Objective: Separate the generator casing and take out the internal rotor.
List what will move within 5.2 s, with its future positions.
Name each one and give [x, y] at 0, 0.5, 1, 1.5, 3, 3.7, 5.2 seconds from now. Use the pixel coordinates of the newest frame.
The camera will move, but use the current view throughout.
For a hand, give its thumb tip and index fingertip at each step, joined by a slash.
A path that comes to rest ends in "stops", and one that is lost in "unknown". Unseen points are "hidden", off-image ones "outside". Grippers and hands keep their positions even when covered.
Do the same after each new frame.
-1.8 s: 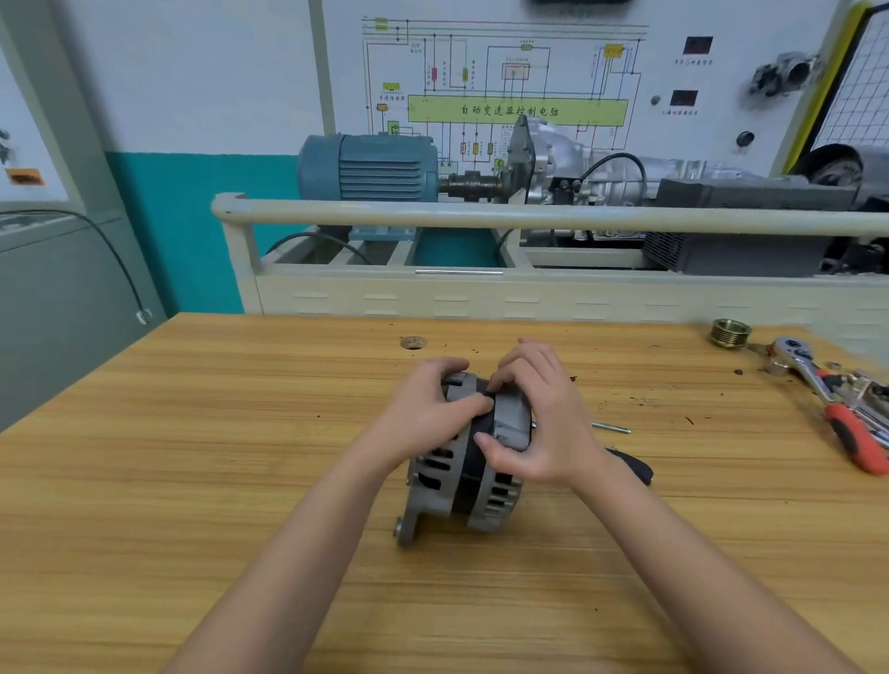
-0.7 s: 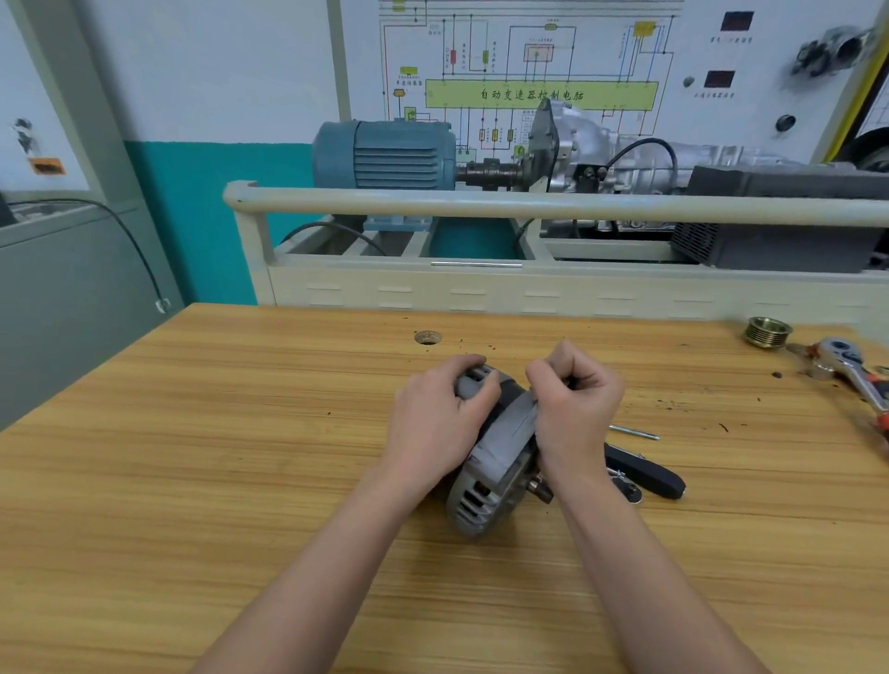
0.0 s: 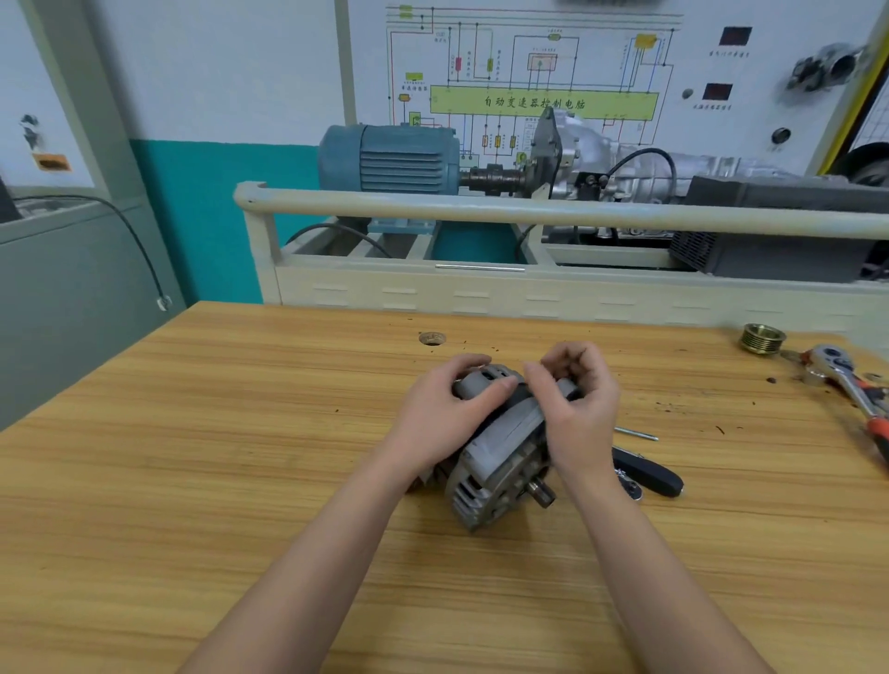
empty gray generator end cover: [506, 461] [515, 457] [534, 493] [533, 530] [523, 540] [522, 559] [528, 558]
stator ring with copper windings: [492, 418] [493, 414] [525, 454] [533, 487] [524, 516] [522, 530] [519, 524]
gray generator housing with rotor: [475, 392] [479, 391] [517, 418] [530, 441] [528, 435] [531, 439] [563, 441]
left hand: [513, 374]/[495, 356] [468, 375]/[459, 407] [519, 415]/[454, 374] [528, 450]/[490, 380] [491, 400]/[469, 361] [488, 416]/[481, 371] [569, 536]/[569, 388]
right hand: [523, 361]/[536, 371] [507, 375]/[501, 379] [560, 398]/[560, 393] [574, 406]/[561, 402] [586, 395]/[594, 393] [596, 398]/[602, 397] [576, 526]/[579, 416]

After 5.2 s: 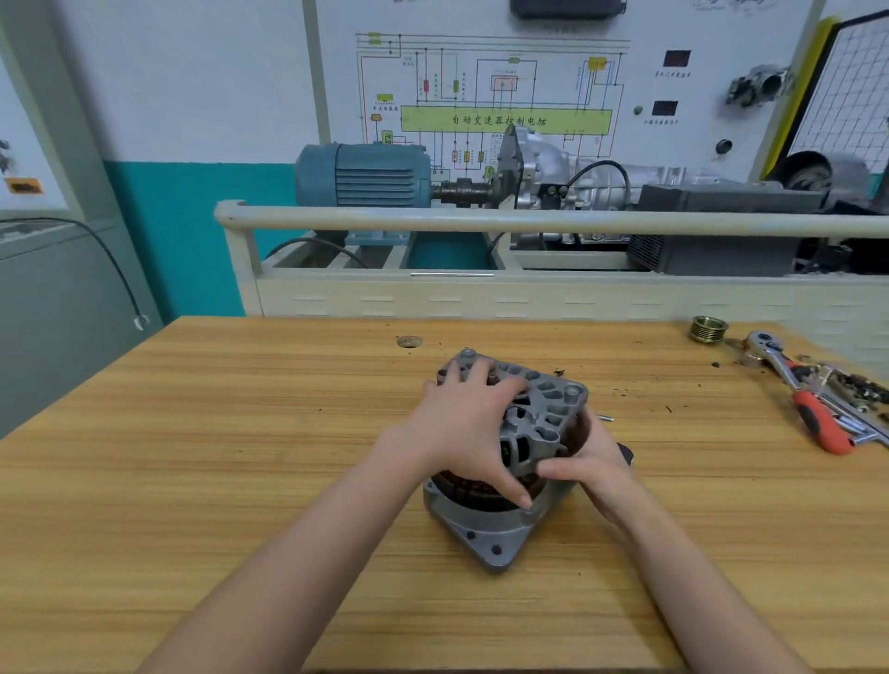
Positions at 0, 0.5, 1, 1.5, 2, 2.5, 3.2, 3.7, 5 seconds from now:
empty gray generator end cover: [495, 520] [484, 504] [481, 476] [462, 453] [452, 440] [462, 444] [478, 460] [469, 456] [594, 442]
stator ring with copper windings: [486, 492] [475, 474] [463, 447] [439, 433] [430, 432] [439, 444] [436, 442] [438, 442] [451, 439]
gray generator housing with rotor: [522, 417] [499, 395] [462, 384] [423, 384] [400, 395] [403, 412] [399, 399] [404, 392] [419, 391]
left hand: [529, 497]/[527, 372] [494, 458]/[492, 362] [470, 432]/[472, 362] [440, 418]/[420, 355] [425, 422]/[395, 374] [433, 421]/[407, 394] [389, 369]/[409, 387] [395, 367]/[409, 393] [418, 360]/[431, 377]
right hand: [531, 484]/[537, 397] [500, 446]/[517, 375] [491, 384]/[494, 389] [505, 394]/[503, 390] [480, 386]/[499, 380] [476, 379]/[493, 371] [504, 395]/[525, 392] [489, 385]/[510, 382] [655, 391]/[678, 389]

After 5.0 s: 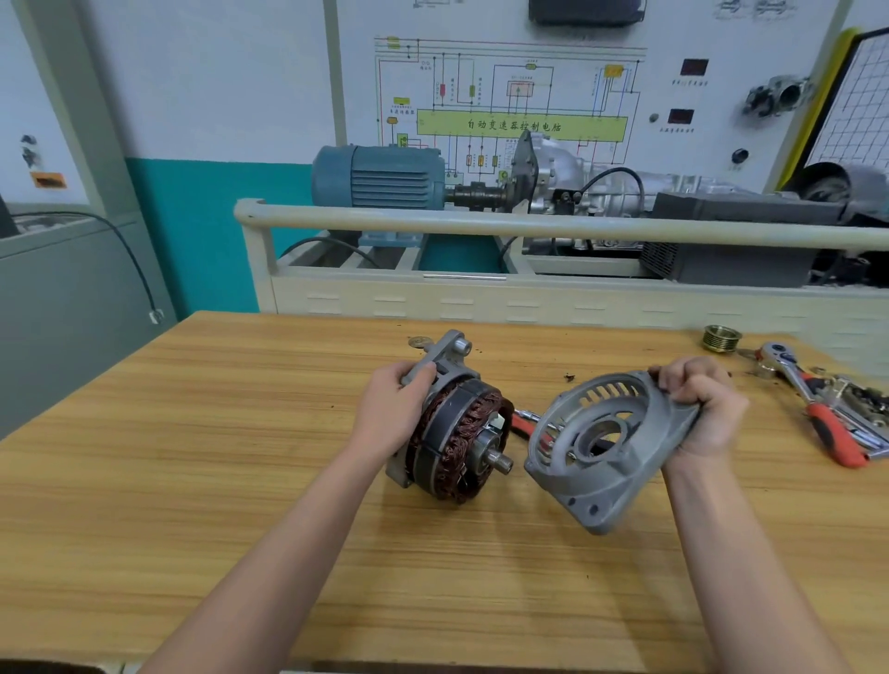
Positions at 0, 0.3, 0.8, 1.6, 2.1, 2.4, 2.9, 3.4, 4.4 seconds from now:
empty gray generator end cover: [608, 445] [608, 416] [449, 308] [445, 315] [361, 396] [361, 401] [338, 404] stops
stator ring with copper windings: [461, 439] [474, 454] [462, 439] [462, 439] [462, 439] [462, 439] [454, 440] stops
gray generator housing with rotor: [431, 391] [452, 373] [422, 411] [422, 411] [422, 411] [422, 411] [413, 411] [424, 390] [435, 381]
left hand: [433, 360]/[444, 376] [492, 370]/[465, 346] [396, 298]/[397, 308] [416, 320]/[406, 330] [324, 389]/[324, 394] [320, 398]/[321, 408] [449, 356]/[434, 351] [452, 372]/[438, 376] [459, 376]/[435, 368]
right hand: [669, 397]/[692, 395] [665, 368]/[695, 365] [511, 284]/[520, 268] [481, 332]/[483, 326] [444, 367]/[449, 394] [454, 370]/[451, 387] [419, 435]/[462, 360] [418, 451]/[473, 374] [428, 493]/[479, 383]

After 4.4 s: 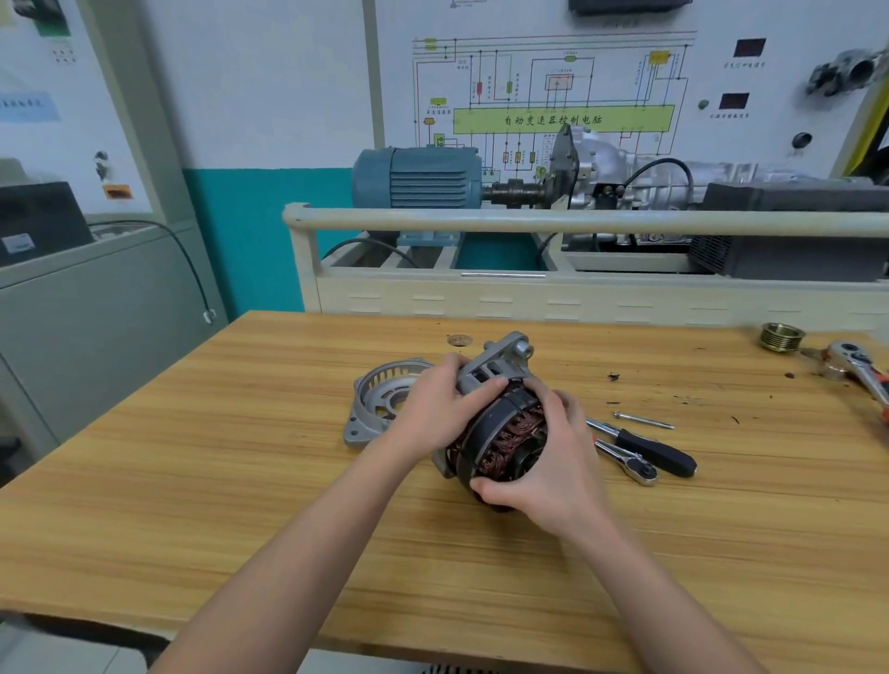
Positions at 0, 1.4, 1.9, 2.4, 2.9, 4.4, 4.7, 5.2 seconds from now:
stator ring with copper windings: [500, 442] [535, 444] [534, 443] [532, 444] [533, 445] [541, 442] [539, 464] [549, 465]
gray generator housing with rotor: [479, 378] [488, 409] [488, 406] [486, 405] [489, 407] [538, 394] [556, 415] [566, 412]
left hand: [503, 373]/[478, 365] [504, 445]/[468, 395] [499, 443]/[477, 412] [497, 446]/[478, 412] [504, 449]/[471, 408] [530, 463]/[514, 347] [522, 391]/[497, 387] [512, 376]/[529, 390]
right hand: [473, 488]/[523, 381] [563, 450]/[589, 419] [541, 482]/[553, 428] [540, 482]/[549, 441] [512, 361]/[521, 366] [566, 376]/[543, 330] [610, 390]/[571, 331] [628, 394]/[604, 333]

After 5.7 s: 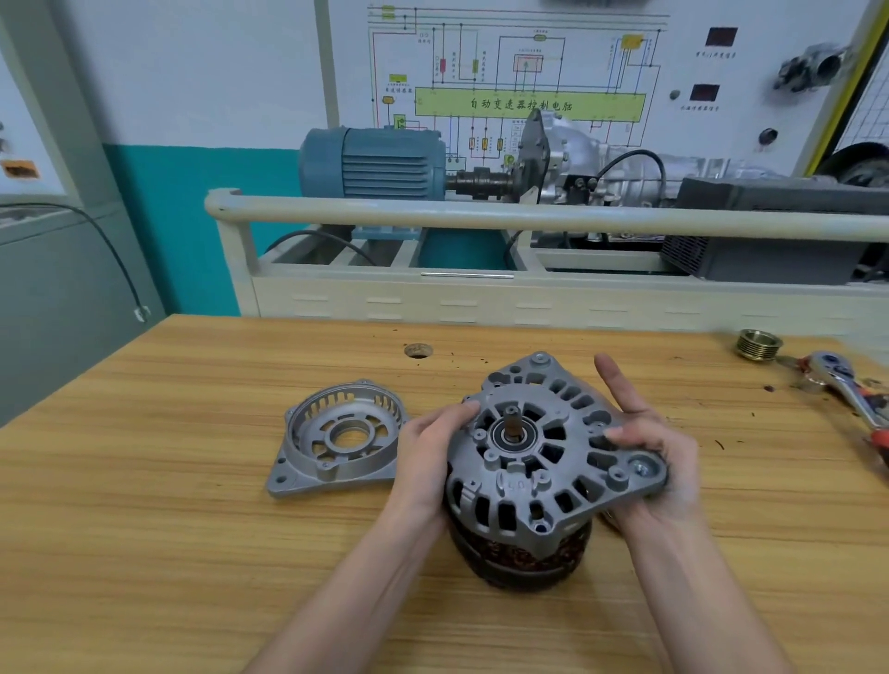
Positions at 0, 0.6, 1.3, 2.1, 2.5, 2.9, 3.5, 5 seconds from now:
gray generator housing with rotor: [535, 452] [490, 427] [455, 414] [410, 384] [417, 379] [452, 393] [439, 408] [429, 483]
left hand: [488, 410]/[499, 425] [448, 397]/[474, 396] [417, 397]/[447, 397] [352, 374]/[419, 372] [336, 391]/[413, 362] [404, 393]/[441, 389] [382, 401]/[423, 400] [368, 448]/[411, 447]
right hand: [610, 443]/[588, 359] [537, 401]/[508, 320] [473, 334]/[425, 323] [411, 283]/[405, 299] [440, 249]/[455, 317] [487, 289]/[513, 333] [527, 329]/[513, 380] [511, 404]/[489, 398]

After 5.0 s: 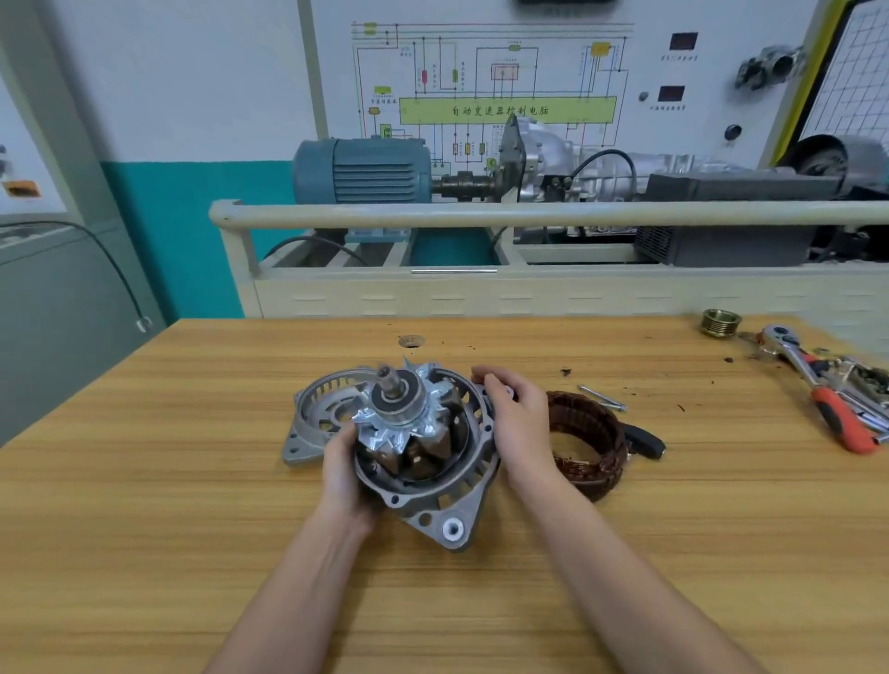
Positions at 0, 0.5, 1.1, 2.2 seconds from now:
gray generator housing with rotor: [422, 442] [431, 482] [428, 493] [459, 481]
left hand: [369, 416]/[406, 413] [374, 444]/[405, 459] [370, 455]/[405, 471] [404, 415]/[386, 463]
right hand: [490, 372]/[471, 368] [503, 420]/[484, 412] [490, 447]/[471, 439] [550, 464]/[518, 441]

